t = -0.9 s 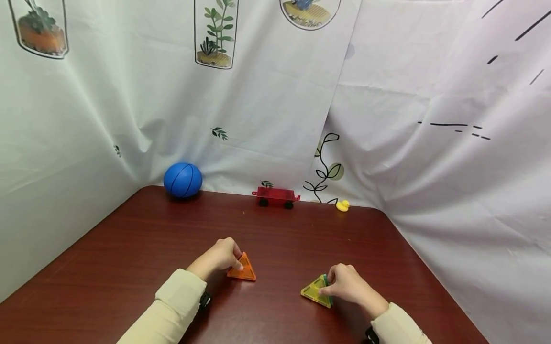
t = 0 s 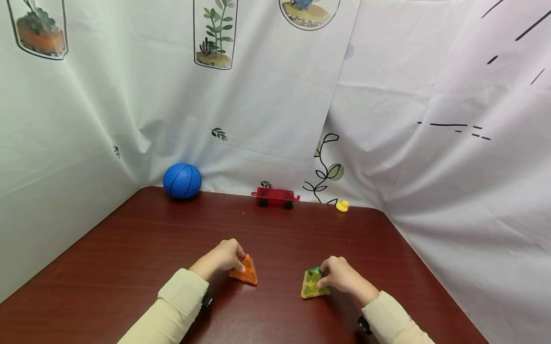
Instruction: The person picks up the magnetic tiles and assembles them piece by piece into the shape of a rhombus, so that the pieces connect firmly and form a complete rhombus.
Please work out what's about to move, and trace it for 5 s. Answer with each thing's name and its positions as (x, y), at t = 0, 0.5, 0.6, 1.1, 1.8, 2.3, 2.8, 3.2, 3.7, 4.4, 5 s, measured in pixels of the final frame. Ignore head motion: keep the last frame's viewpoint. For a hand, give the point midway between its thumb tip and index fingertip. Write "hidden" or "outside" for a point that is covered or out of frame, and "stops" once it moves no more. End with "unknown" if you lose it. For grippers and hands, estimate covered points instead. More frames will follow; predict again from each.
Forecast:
orange magnetic tile pyramid: (246, 271) (249, 273) (251, 273) (255, 274) (256, 275) (258, 275) (259, 275) (262, 275) stops
yellow-green magnetic tile pyramid: (314, 284) (306, 279) (306, 279) (300, 276) (294, 274) (289, 273) (286, 273) stops
left hand: (240, 269) (243, 270) (244, 270) (248, 271) (252, 271) (252, 271) (253, 272) (257, 272) (261, 273) stops
right hand: (315, 287) (307, 280) (306, 279) (300, 276) (294, 274) (289, 273) (286, 275) (285, 275) (283, 273) (281, 275) (278, 272)

